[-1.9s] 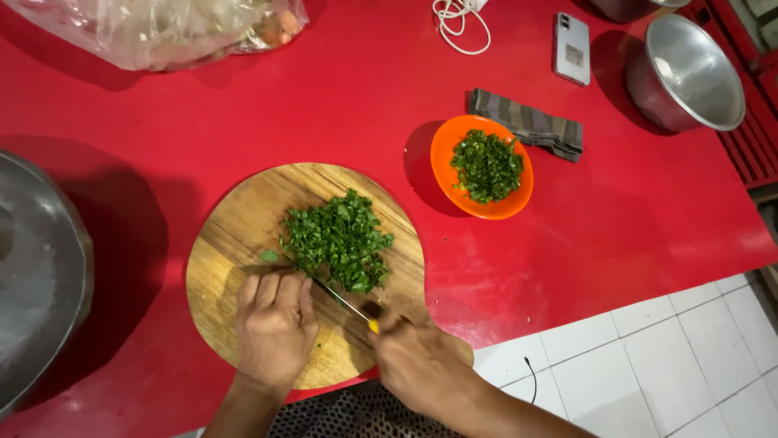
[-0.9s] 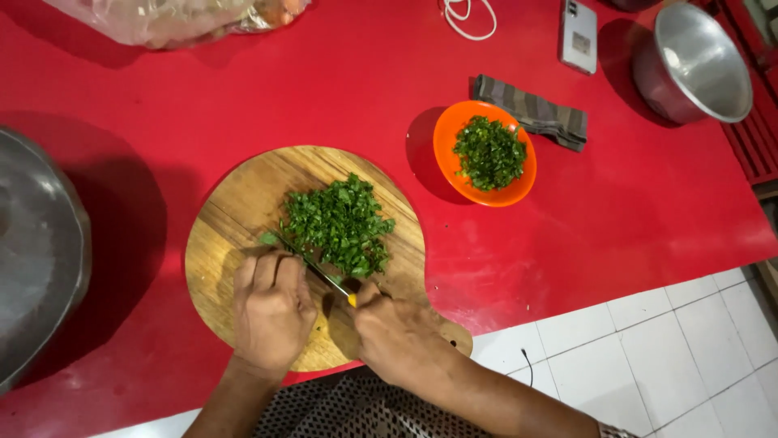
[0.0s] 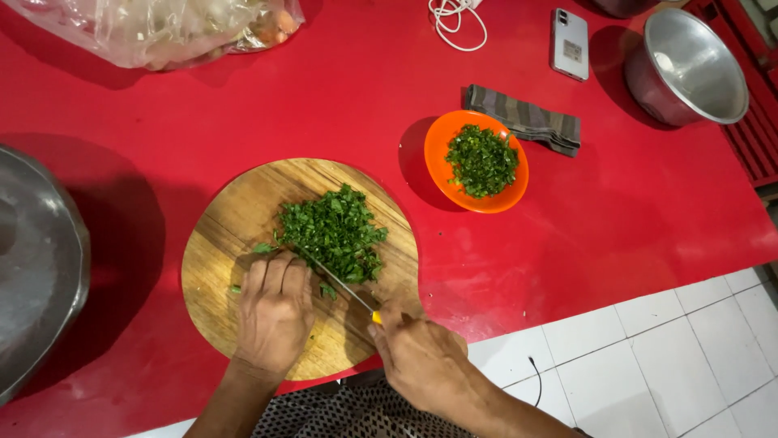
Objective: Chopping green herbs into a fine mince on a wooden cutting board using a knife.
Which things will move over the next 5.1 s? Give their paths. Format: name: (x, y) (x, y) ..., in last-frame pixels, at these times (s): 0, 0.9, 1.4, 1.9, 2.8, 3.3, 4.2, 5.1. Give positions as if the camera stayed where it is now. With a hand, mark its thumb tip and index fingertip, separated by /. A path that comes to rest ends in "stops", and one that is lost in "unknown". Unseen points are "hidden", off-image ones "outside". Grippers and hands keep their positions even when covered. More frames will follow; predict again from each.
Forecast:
yellow-handled kitchen knife: (361, 302) (359, 305) (353, 292) (345, 303) (353, 290) (341, 304) (342, 308) (352, 295)
left hand: (304, 270)/(303, 268) (291, 265)/(289, 265) (289, 287)/(290, 258) (291, 283)/(288, 274) (287, 306)/(291, 268) (284, 285)/(287, 279) (284, 283)/(286, 279) (288, 284)/(293, 274)
right hand: (372, 329)/(387, 315) (375, 329)/(387, 332) (362, 316)/(378, 311) (355, 325)/(373, 329) (359, 315)/(377, 330) (353, 325)/(374, 330) (350, 330)/(367, 322) (361, 319)/(380, 298)

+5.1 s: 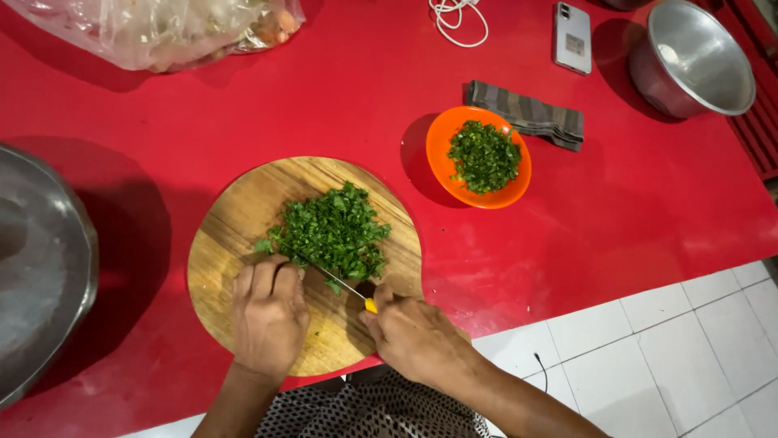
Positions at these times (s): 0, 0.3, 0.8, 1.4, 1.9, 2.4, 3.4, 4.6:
yellow-handled kitchen knife: (356, 293) (339, 291) (349, 308) (357, 306) (356, 301) (348, 311) stops
left hand: (292, 283)/(297, 273) (295, 286)/(300, 282) (291, 285)/(297, 281) (303, 278)/(297, 285) (294, 281)/(295, 274) (287, 280)/(293, 286) (295, 305)/(293, 297) (290, 283)/(284, 286)
right hand: (365, 317)/(383, 295) (381, 326)/(372, 321) (356, 330)/(374, 325) (368, 328)/(380, 333) (371, 330)/(378, 327) (364, 341)/(372, 331) (362, 330)/(379, 330) (362, 331)/(378, 327)

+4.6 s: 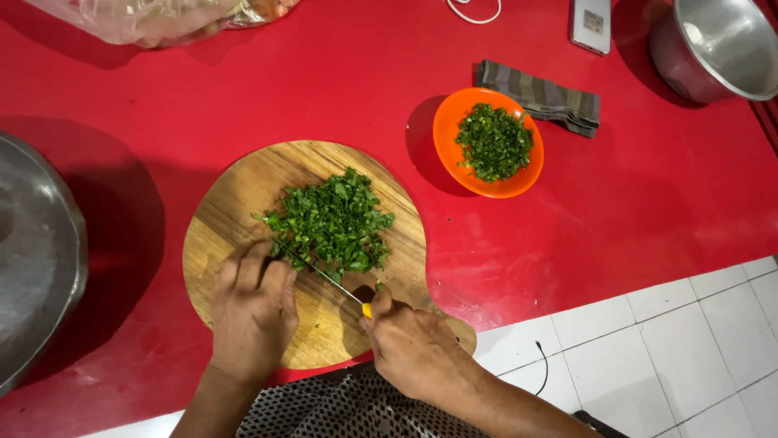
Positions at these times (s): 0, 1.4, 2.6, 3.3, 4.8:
yellow-handled kitchen knife: (353, 297) (331, 285) (341, 282) (327, 286) (348, 308)
left hand: (288, 271)/(282, 274) (285, 258)/(288, 265) (281, 265)/(284, 258) (279, 278)/(282, 276) (277, 263)/(274, 273)
right hand: (363, 322)/(380, 317) (359, 316)/(357, 315) (356, 305)/(370, 291) (365, 319)/(353, 306) (381, 338)/(379, 342)

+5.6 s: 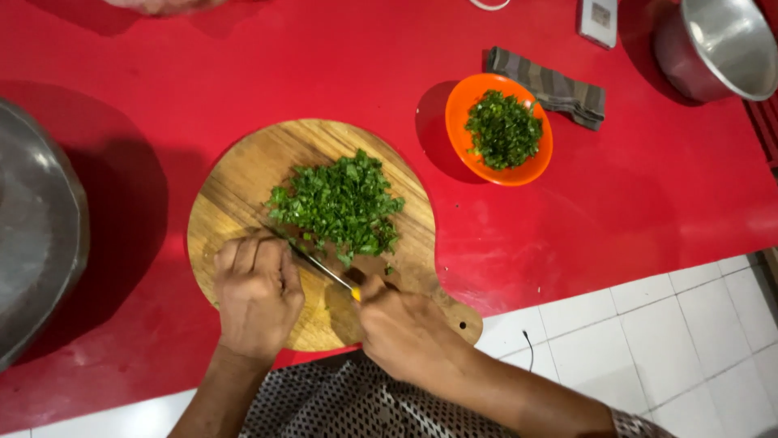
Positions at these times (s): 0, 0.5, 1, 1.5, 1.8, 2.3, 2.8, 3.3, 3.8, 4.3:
yellow-handled kitchen knife: (343, 282) (363, 270) (351, 287) (357, 282) (348, 287) (352, 291) (354, 284) (354, 282) (329, 283) (344, 292)
right hand: (383, 322)/(377, 321) (371, 294)/(389, 293) (364, 309)/(378, 310) (368, 305)/(386, 308) (358, 310)/(374, 302) (388, 331)/(383, 335) (367, 307)/(384, 308) (382, 313)/(382, 294) (363, 319)/(353, 310) (351, 319)/(369, 306)

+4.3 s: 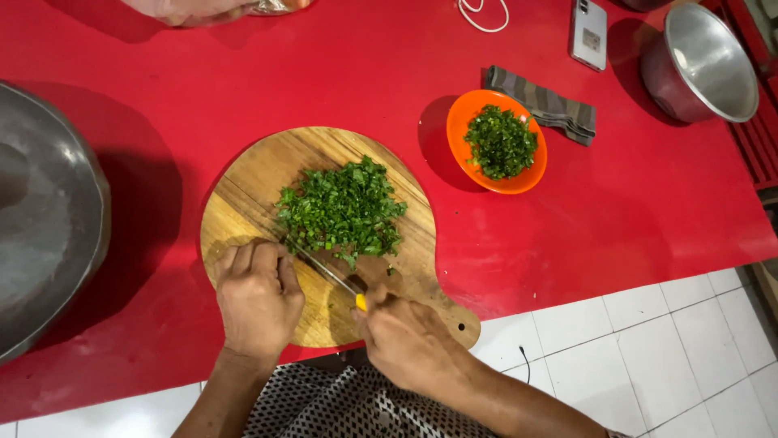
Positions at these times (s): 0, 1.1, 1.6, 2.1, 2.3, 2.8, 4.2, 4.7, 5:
yellow-handled kitchen knife: (348, 288) (356, 282) (343, 282) (360, 277) (361, 287) (359, 289) (361, 299) stops
left hand: (281, 260)/(283, 260) (281, 269)/(292, 254) (282, 273)/(289, 262) (284, 272)/(301, 258) (298, 252)/(295, 259) (292, 260)/(292, 259) (285, 290)/(287, 269) (286, 290)/(284, 256) (284, 279)/(284, 264)
right hand: (354, 313)/(372, 303) (368, 307)/(381, 293) (380, 319)/(371, 319) (369, 302)/(386, 295) (370, 309)/(382, 301) (401, 324)/(396, 326) (370, 322)/(392, 276) (376, 317)/(395, 312) (373, 320)/(393, 287)

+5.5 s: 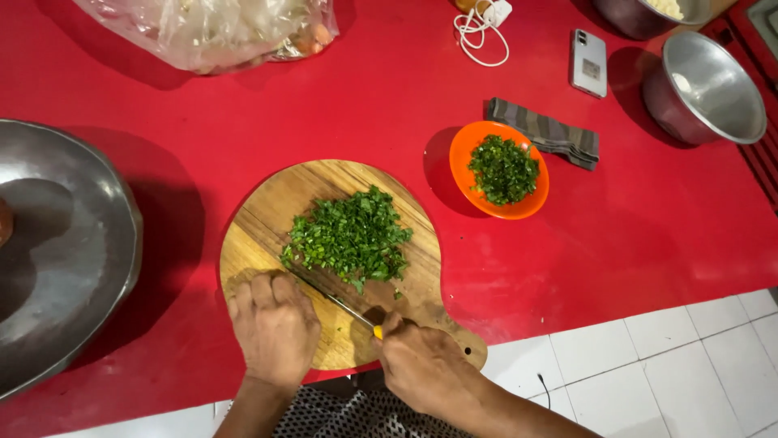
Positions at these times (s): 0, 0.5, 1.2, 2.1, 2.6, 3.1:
yellow-handled kitchen knife: (363, 320) (367, 330) (365, 338) (403, 311) (402, 325) (441, 273)
left hand: (291, 298)/(285, 291) (294, 314)/(298, 304) (288, 313)/(294, 305) (369, 329)/(404, 285) (256, 263)/(330, 232) (262, 332)/(267, 312)
right hand: (378, 342)/(384, 335) (373, 354)/(393, 339) (372, 362)/(387, 351) (426, 340)/(434, 315) (411, 354)/(418, 355) (442, 298)/(451, 304)

